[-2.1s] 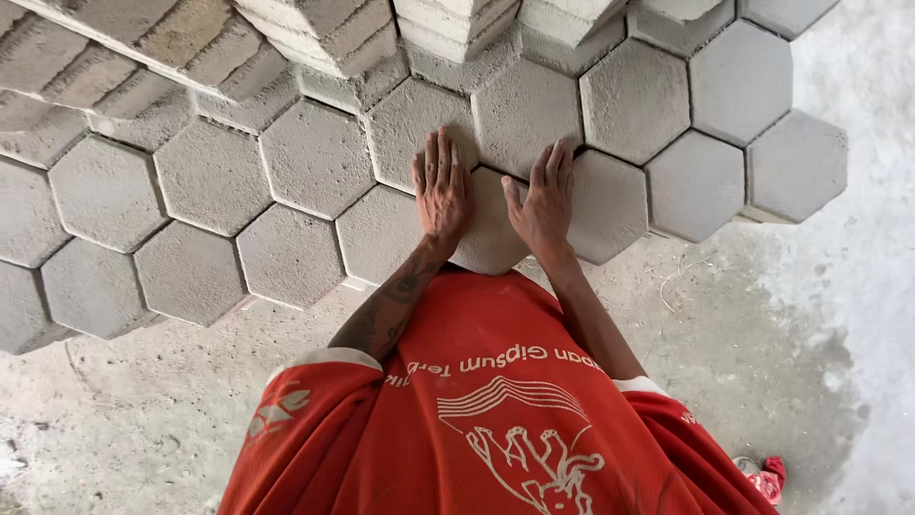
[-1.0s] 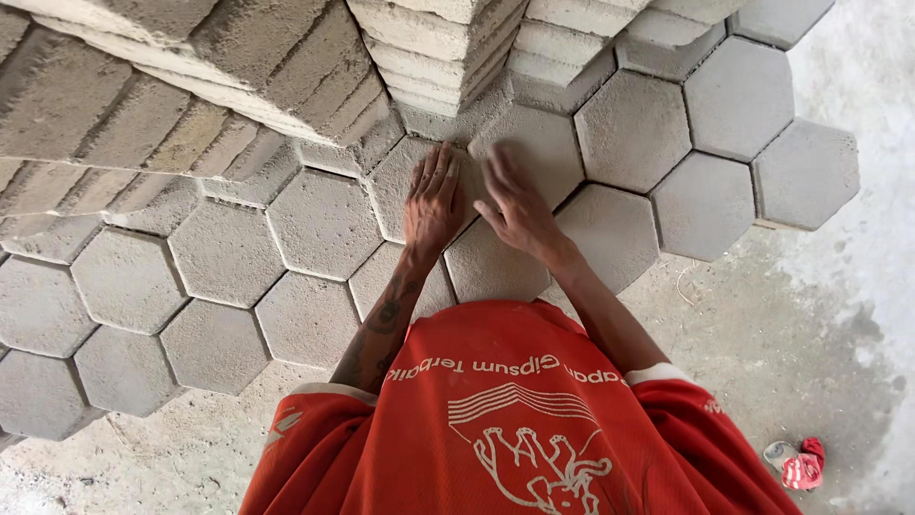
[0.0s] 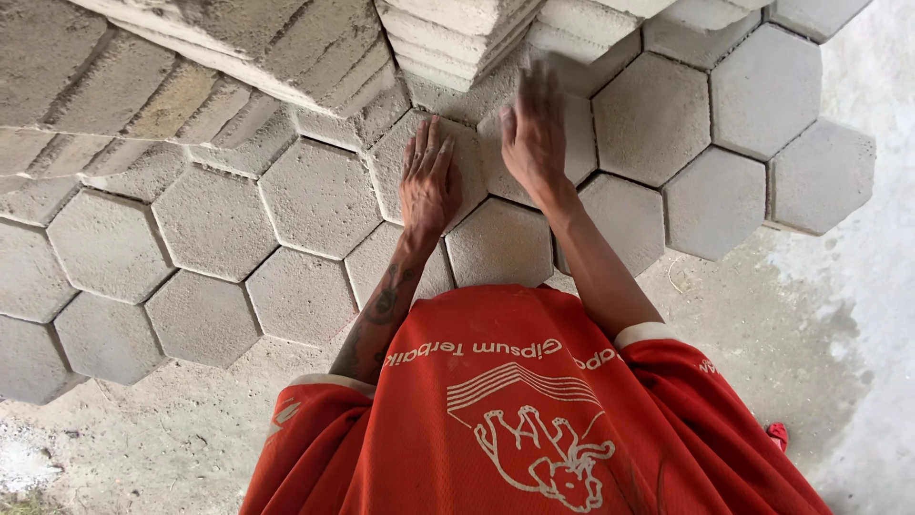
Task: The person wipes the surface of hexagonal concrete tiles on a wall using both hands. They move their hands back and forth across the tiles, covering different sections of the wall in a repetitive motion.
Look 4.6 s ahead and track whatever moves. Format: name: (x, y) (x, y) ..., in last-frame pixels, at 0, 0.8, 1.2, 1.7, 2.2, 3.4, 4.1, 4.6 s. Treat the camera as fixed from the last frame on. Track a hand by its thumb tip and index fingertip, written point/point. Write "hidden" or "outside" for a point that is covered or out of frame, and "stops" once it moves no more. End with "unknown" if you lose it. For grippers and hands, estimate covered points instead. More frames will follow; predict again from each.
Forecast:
left hand: (451, 160)/(451, 133) (447, 158)/(448, 128) (448, 158)/(452, 130) (523, 155)/(504, 113) (478, 140)/(442, 107) (403, 182)/(394, 151) (402, 181)/(391, 149) (481, 216)/(472, 179)
right hand: (509, 105)/(525, 65) (468, 131)/(466, 103) (466, 141)/(464, 107) (531, 164)/(549, 129) (526, 168)/(549, 130) (484, 185)/(491, 149) (439, 201)/(461, 152) (492, 164)/(504, 126)

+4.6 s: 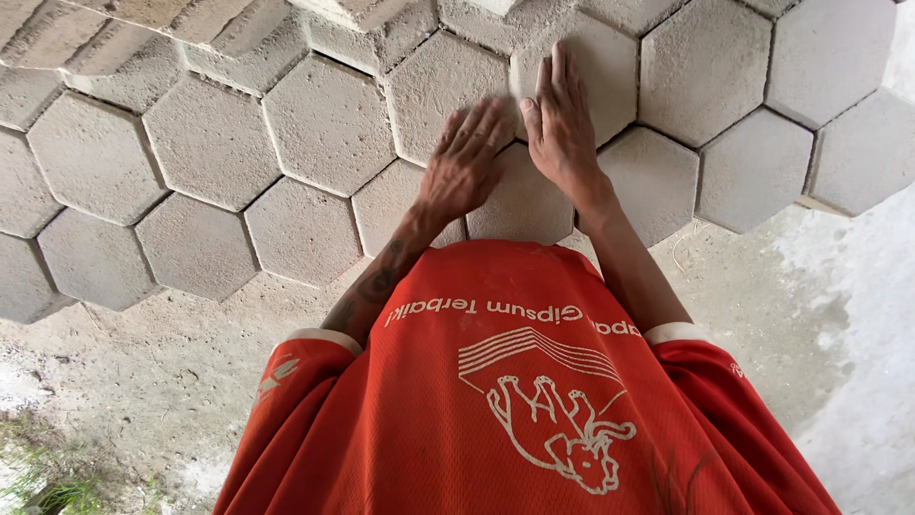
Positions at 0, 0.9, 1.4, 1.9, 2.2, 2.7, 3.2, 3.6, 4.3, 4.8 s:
left hand: (506, 162)/(503, 118) (475, 70)/(430, 32) (494, 60)/(460, 7) (456, 84)/(398, 47) (468, 81)/(409, 48) (415, 144)/(390, 105) (361, 187)/(349, 159) (358, 184)/(344, 154) (321, 212)/(309, 182) (280, 207)/(261, 174)
right hand: (526, 103)/(545, 58) (523, 106)/(543, 63) (523, 107)/(541, 63) (524, 104)/(541, 62) (525, 103)/(542, 62) (462, 161)/(495, 106) (447, 159)/(474, 112) (431, 164)/(466, 123) (379, 211)/(423, 182) (364, 167)/(410, 143)

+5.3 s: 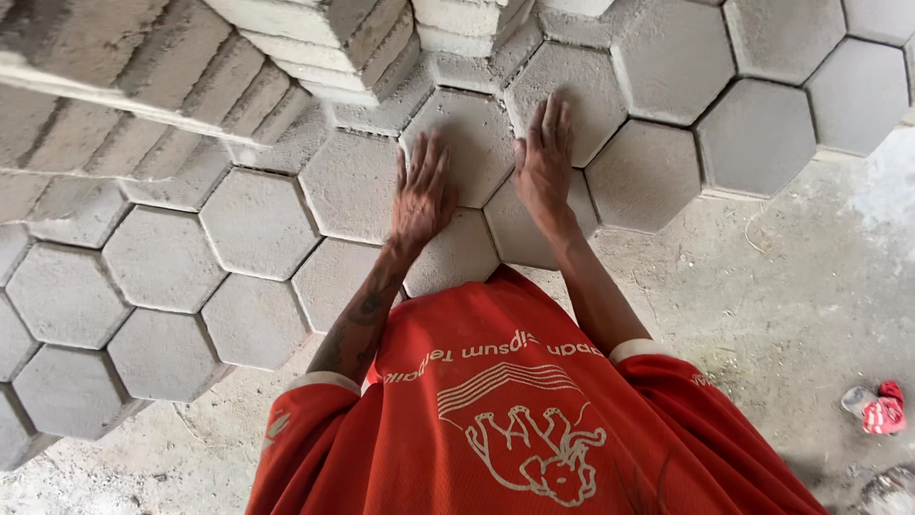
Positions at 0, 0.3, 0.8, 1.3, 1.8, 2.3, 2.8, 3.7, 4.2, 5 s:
left hand: (455, 183)/(446, 145) (454, 156)/(449, 119) (452, 154)/(449, 118) (451, 154)/(446, 118) (450, 155)/(445, 120) (427, 143)/(419, 114) (423, 146)/(412, 114) (422, 145)/(415, 118) stops
right hand: (518, 138)/(540, 103) (520, 121)/(541, 82) (511, 94)/(513, 75) (499, 119)/(498, 86) (495, 140)/(497, 105) (466, 161)/(482, 120) (460, 159)/(468, 121) (468, 140)/(470, 107) (471, 140)/(467, 109) (487, 139)/(497, 98)

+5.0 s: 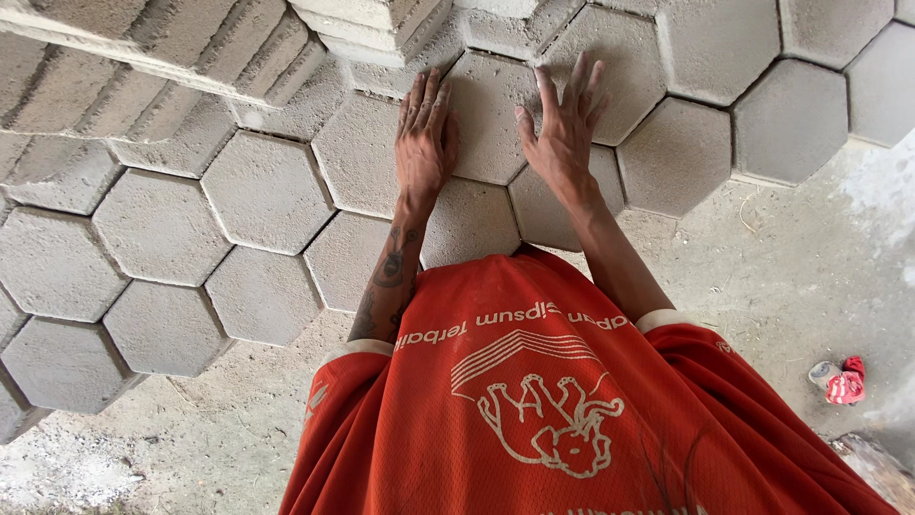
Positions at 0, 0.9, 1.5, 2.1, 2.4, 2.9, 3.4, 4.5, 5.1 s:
right hand: (523, 111)/(539, 67) (530, 128)/(533, 110) (530, 137)/(540, 100) (513, 147)/(545, 103) (516, 144)/(543, 101) (522, 125)/(543, 87) (534, 133)/(541, 109) (536, 85)/(568, 42) (488, 94)/(499, 49)

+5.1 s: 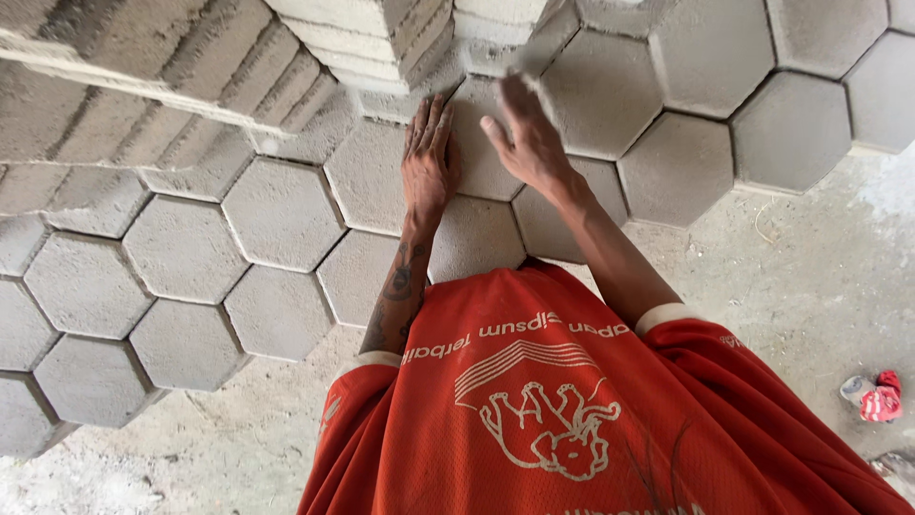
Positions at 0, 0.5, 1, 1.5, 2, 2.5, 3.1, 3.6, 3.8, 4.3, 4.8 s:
left hand: (449, 135)/(450, 104) (456, 134)/(452, 103) (454, 135)/(453, 106) (416, 152)/(411, 121) (397, 158)/(380, 133) (396, 157)/(374, 129) (393, 156)/(375, 131) (393, 156)/(375, 131) (392, 154)/(375, 131) (393, 156)/(378, 131) (372, 186)/(353, 160)
right hand: (486, 117)/(495, 75) (483, 153)/(494, 114) (495, 163)/(510, 127) (467, 162)/(477, 117) (474, 102)/(511, 60) (434, 89)/(485, 47) (430, 98)/(456, 49) (432, 104)/(433, 62) (433, 110)/(439, 69) (454, 145)/(473, 100) (474, 162)/(505, 121)

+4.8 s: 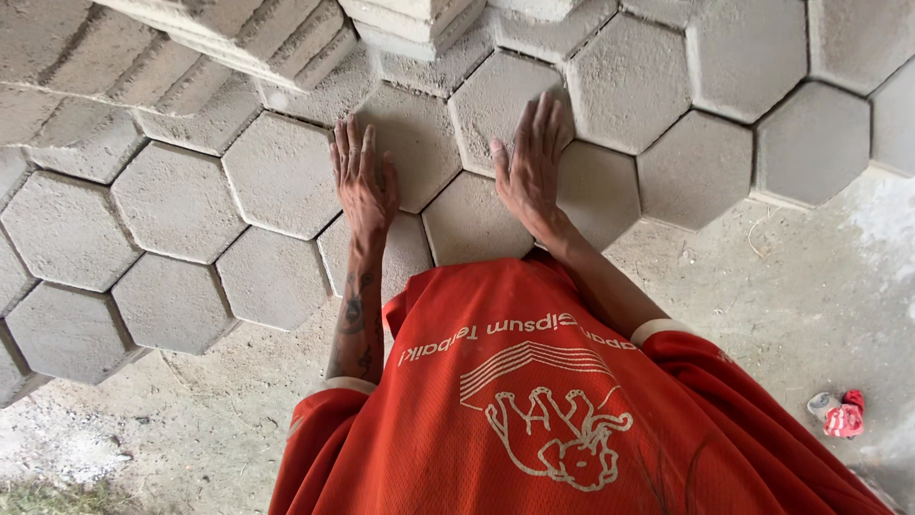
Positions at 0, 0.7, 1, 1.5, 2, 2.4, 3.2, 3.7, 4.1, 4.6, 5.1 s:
left hand: (386, 156)/(369, 126) (384, 162)/(371, 133) (381, 159)/(368, 130) (407, 207)/(402, 180) (402, 267)/(383, 240) (394, 270)/(382, 249) (369, 219)/(364, 191) (370, 177)/(360, 140) (353, 160)/(354, 132) (334, 150)/(330, 117) (330, 146)/(328, 119)
right hand: (496, 141)/(533, 102) (433, 208)/(445, 160) (479, 186)/(521, 153) (451, 224)/(464, 185) (456, 264)/(475, 224) (450, 267)/(475, 230) (433, 247)/(472, 218) (421, 231)/(472, 206) (367, 186)/(424, 159) (352, 164)/(412, 136) (350, 160)/(408, 125)

